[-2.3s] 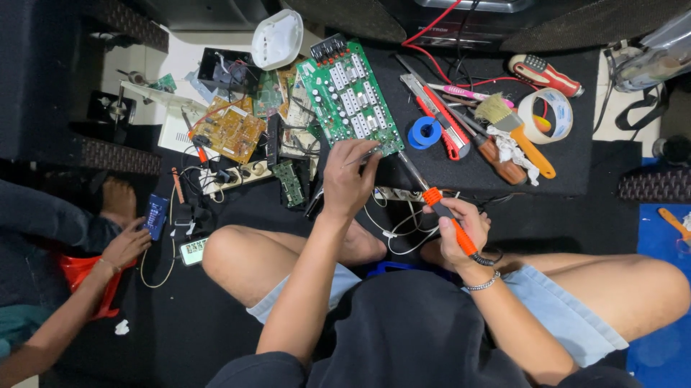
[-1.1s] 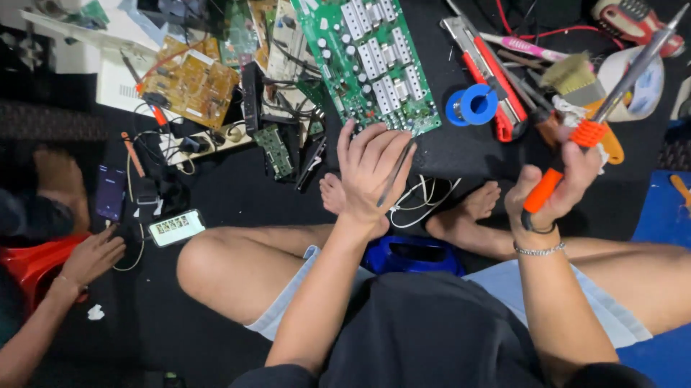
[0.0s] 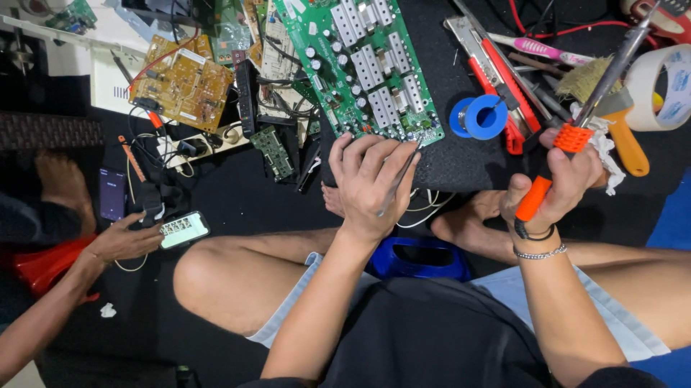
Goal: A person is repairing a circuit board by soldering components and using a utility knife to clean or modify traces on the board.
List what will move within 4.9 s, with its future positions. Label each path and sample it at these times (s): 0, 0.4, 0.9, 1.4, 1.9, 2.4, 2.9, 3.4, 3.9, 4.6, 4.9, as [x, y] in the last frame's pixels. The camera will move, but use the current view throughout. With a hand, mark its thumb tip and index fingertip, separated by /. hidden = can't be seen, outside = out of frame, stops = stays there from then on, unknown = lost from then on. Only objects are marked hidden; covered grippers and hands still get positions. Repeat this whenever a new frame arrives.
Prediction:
orange-handled soldering iron: [570, 141] [568, 143] [503, 217] [479, 216] stops
right hand: [516, 175]/[552, 149] [515, 176]/[550, 151] [501, 261]/[502, 231] [491, 251]/[482, 221] stops

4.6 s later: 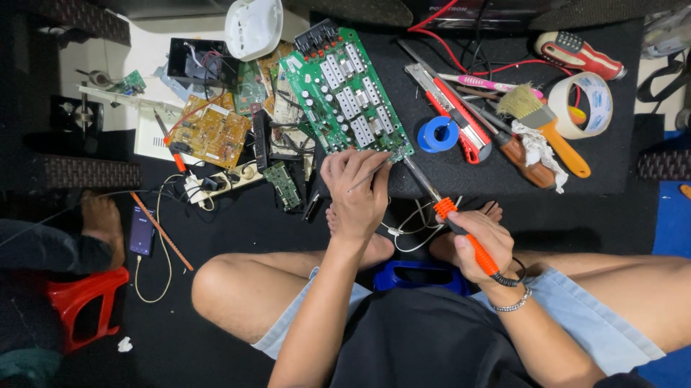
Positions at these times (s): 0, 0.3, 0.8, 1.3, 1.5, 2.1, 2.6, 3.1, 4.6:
metal tweezers: [369, 176] [369, 175] [371, 175] [371, 175] [370, 176] [372, 174] [373, 174] [373, 174] [340, 178]
left hand: [390, 157]/[390, 153] [391, 157]/[391, 154] [391, 156]/[391, 153] [390, 156]/[392, 154] [390, 157]/[390, 155] [391, 155]/[393, 155] [392, 154]/[394, 154] [393, 155]/[393, 155] [373, 162]/[365, 154]

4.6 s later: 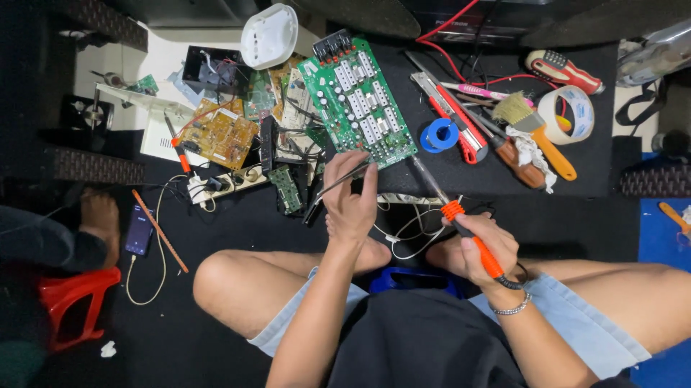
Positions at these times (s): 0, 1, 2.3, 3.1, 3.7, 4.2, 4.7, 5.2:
orange-handled soldering iron: [453, 212] [455, 188] [448, 193] [446, 192] stops
metal tweezers: [343, 178] [389, 93] [397, 99] stops
left hand: [376, 163]/[368, 156] [391, 107]/[388, 103] [392, 118]/[390, 103] stops
right hand: [465, 238]/[457, 218] [465, 212]/[468, 193] [458, 215]/[455, 198] [454, 215]/[452, 195] stops

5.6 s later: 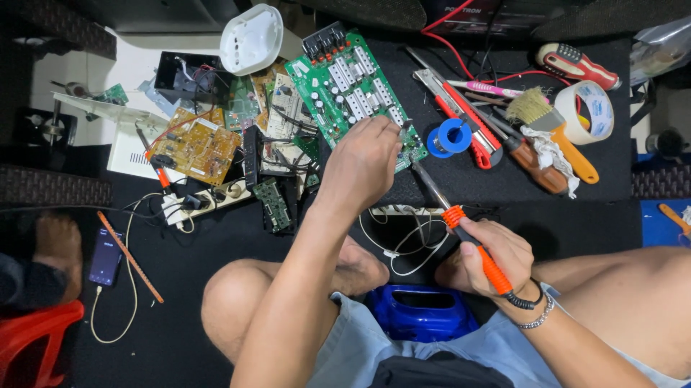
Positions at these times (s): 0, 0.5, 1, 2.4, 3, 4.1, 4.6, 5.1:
orange-handled soldering iron: [456, 218] [455, 220] [460, 223] [462, 230] [467, 234] outside [574, 171] [614, 177]
metal tweezers: [405, 126] [406, 126] [406, 126] [406, 125] [406, 124] [253, 213] [167, 302] [312, 248]
left hand: [402, 144]/[398, 131] [402, 143]/[399, 131] [402, 143]/[400, 129] [403, 143]/[400, 130] [403, 142]/[400, 127] [281, 228]/[273, 220] [214, 309]/[205, 299] [333, 262]/[313, 263]
right hand: [468, 241]/[464, 220] [468, 242]/[463, 221] [471, 245]/[470, 222] [469, 241]/[466, 220] [470, 244]/[468, 220] outside [546, 141]/[525, 145] [562, 148]/[549, 151]

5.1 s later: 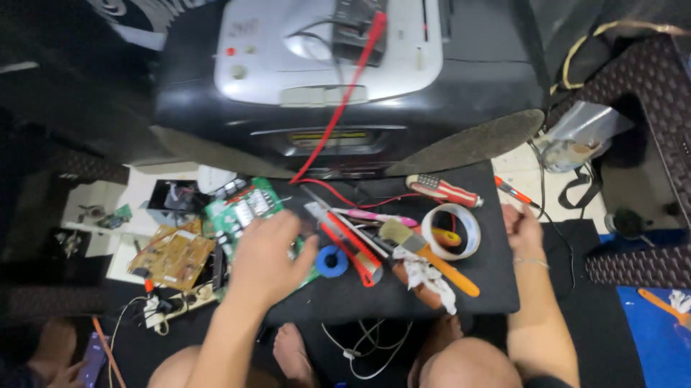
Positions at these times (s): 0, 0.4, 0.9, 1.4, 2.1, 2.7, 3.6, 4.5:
green circuit board with heat sinks: [254, 221] [254, 221] [319, 187] [308, 182] [303, 190] [222, 122] [208, 74] [154, 59]
metal tweezers: [302, 226] [423, 148] hidden hidden hidden hidden hidden hidden
red utility knife: [348, 244] [348, 244] [395, 178] [377, 182] [379, 167] [372, 128] [323, 93] [282, 78]
left hand: [316, 238]/[302, 238] [391, 162]/[392, 157] [329, 167]/[312, 162] [336, 168]/[302, 172] [323, 168]/[315, 173] [305, 113]/[293, 122] [307, 91]/[300, 113] [294, 109]/[302, 115]
right hand: [526, 204]/[516, 207] [578, 174]/[564, 166] [421, 206]/[433, 184] [425, 187]/[427, 164] [398, 151]/[403, 137] [423, 115]/[419, 100] [403, 123]/[406, 102] [421, 119]/[424, 99]

